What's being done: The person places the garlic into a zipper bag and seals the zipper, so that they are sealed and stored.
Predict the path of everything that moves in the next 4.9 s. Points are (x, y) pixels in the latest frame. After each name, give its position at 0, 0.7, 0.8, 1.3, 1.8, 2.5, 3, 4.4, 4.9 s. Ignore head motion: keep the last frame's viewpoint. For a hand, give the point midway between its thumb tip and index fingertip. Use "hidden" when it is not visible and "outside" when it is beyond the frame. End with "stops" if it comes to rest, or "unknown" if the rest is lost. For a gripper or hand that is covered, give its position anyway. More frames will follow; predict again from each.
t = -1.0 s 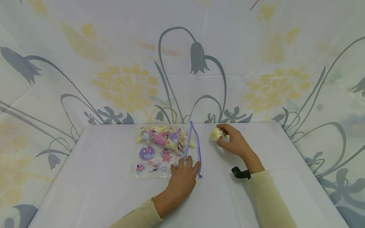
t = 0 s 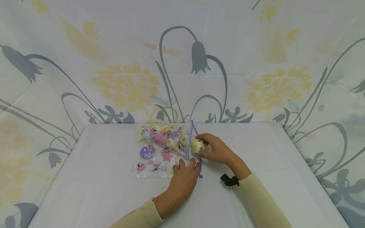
pale yellow garlic bulb: (197, 146) (192, 147) (191, 147) (183, 146) (180, 146) (174, 145) stops
left hand: (198, 169) (197, 168) (197, 168) (197, 166) (198, 165) (198, 165) (197, 166) (192, 171) (192, 182)
right hand: (199, 146) (193, 146) (191, 146) (188, 147) (186, 146) (183, 144) (193, 145) (207, 159) (207, 165)

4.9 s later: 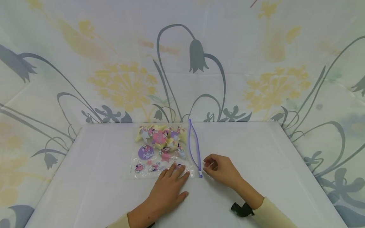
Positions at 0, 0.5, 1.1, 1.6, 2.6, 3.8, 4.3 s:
left hand: (190, 182) (190, 182) (190, 180) (201, 184) (197, 169) stops
right hand: (205, 165) (203, 169) (201, 169) (200, 166) (200, 165) (199, 162) (198, 148)

